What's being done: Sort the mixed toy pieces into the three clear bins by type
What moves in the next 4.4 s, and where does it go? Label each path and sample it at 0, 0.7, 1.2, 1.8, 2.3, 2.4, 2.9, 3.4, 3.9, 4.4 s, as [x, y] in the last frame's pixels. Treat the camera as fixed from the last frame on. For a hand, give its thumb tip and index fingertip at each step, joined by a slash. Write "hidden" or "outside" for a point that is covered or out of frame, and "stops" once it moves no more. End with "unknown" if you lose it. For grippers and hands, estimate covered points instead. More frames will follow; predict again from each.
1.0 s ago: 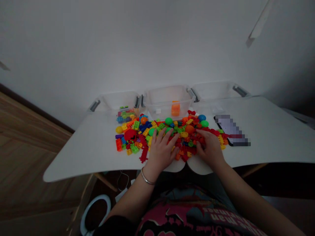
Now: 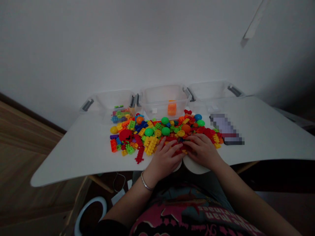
long red toy piece: hidden hidden hidden [187, 137] [184, 137] [183, 137] [168, 122] [108, 96] [123, 111] [121, 114]
left hand: [179, 159]/[185, 155] [179, 156]/[184, 148] [178, 155]/[183, 148] [177, 142]/[181, 131] [179, 141]/[181, 135] [179, 140]/[181, 134] [163, 127]/[164, 119] [107, 100]/[103, 97] [121, 107]/[120, 105] [141, 132]/[140, 124]
right hand: [188, 149]/[184, 143] [187, 145]/[186, 143] [187, 144]/[184, 142] [188, 139]/[186, 135] [185, 140]/[184, 135] [185, 140]/[185, 134] [186, 139]/[186, 131] [188, 138]/[185, 134] stops

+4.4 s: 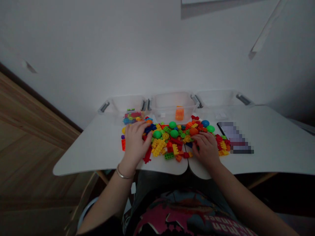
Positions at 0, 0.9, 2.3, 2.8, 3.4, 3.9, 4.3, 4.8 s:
long yellow toy piece: [158, 147] [159, 147] [144, 126] [121, 95] [136, 104] [135, 107] [135, 110] [135, 110]
left hand: [151, 132]/[151, 125] [165, 154]/[165, 143] [141, 131]/[139, 127] [122, 98]/[118, 92] [135, 109]/[133, 106] [131, 102]/[131, 100] [158, 137]/[158, 127] [179, 153]/[177, 139]

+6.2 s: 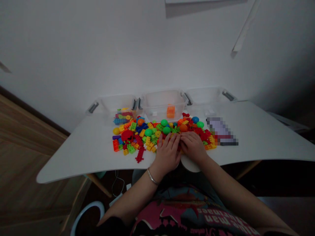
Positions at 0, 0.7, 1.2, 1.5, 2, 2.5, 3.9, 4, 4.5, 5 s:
red toy piece with rounded end: hidden [196, 131] [203, 127] [206, 125] [176, 138] [140, 119] [125, 106] stops
left hand: [180, 151]/[181, 137] [179, 154]/[182, 143] [178, 153]/[181, 141] [178, 153]/[180, 141] [180, 142]/[177, 132] [142, 124]/[135, 118] [125, 108]/[121, 105] [123, 104]/[120, 100] [125, 104]/[126, 102] [162, 144]/[161, 132]
right hand: [182, 140]/[178, 139] [195, 133]/[195, 126] [200, 128]/[203, 122] [200, 127]/[205, 123] [178, 140]/[177, 136] [193, 141]/[195, 133] [189, 140]/[194, 131] [190, 140]/[193, 132] [190, 140]/[193, 132] [192, 140]/[194, 131]

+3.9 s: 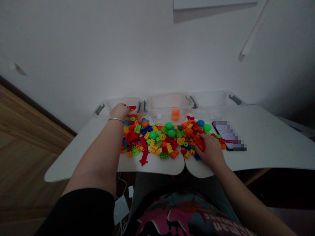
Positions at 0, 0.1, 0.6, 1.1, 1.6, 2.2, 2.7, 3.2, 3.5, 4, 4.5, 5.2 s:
long orange toy piece: [198, 142] [198, 142] [198, 142] [200, 142] [203, 142] [181, 152] [166, 142] [141, 112] [126, 101] [124, 107] [120, 110] [117, 116]
left hand: [130, 109]/[127, 106] [129, 106]/[125, 102] [131, 106]/[131, 104] [167, 147]/[166, 135] [177, 156]/[178, 146] [179, 154]/[181, 144] [163, 146]/[163, 140] [140, 116]/[137, 108] [126, 103]/[122, 99] [124, 108]/[121, 107] [117, 110]/[115, 108] [133, 122]/[134, 114]
right hand: [195, 144]/[199, 135] [195, 144]/[199, 135] [196, 143]/[199, 135] [198, 144]/[199, 135] [200, 142]/[200, 136] [182, 153]/[178, 148] [195, 148]/[192, 142] [192, 148]/[190, 143] stops

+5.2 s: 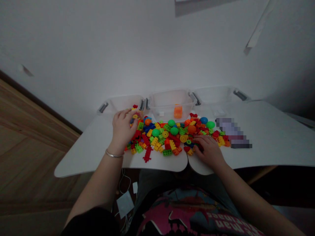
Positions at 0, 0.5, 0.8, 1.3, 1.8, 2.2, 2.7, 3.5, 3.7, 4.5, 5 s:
long orange toy piece: [121, 114] [118, 120] stops
long red toy piece: [146, 140] [146, 140] [146, 143] [164, 137] [180, 143] [153, 125] [112, 95] [121, 116] stops
left hand: [136, 119]/[137, 112] [152, 147]/[149, 140] [148, 144]/[148, 140] [162, 145]/[162, 136] [179, 150]/[180, 140] [151, 129]/[152, 123] [115, 100]/[111, 99] [116, 107]/[111, 102] [130, 117]/[128, 111] [152, 154]/[150, 150] [149, 151]/[146, 143]
right hand: [195, 145]/[193, 141] [195, 146]/[193, 141] [195, 146]/[193, 141] [194, 145]/[191, 137] [185, 144]/[181, 136] [190, 145]/[187, 137] [196, 144]/[193, 137] stops

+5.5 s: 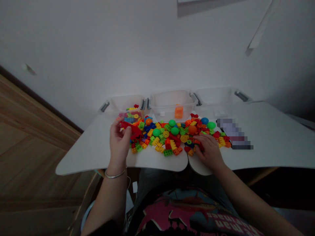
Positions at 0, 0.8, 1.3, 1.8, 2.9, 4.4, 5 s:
long red toy piece: [128, 127] [121, 103] [119, 105] hidden [123, 115] stops
left hand: [129, 127]/[124, 119] [120, 103]/[119, 98] [123, 108]/[119, 106] [124, 105]/[123, 106] [153, 145]/[153, 138] [172, 154]/[170, 137] [149, 131]/[148, 125]

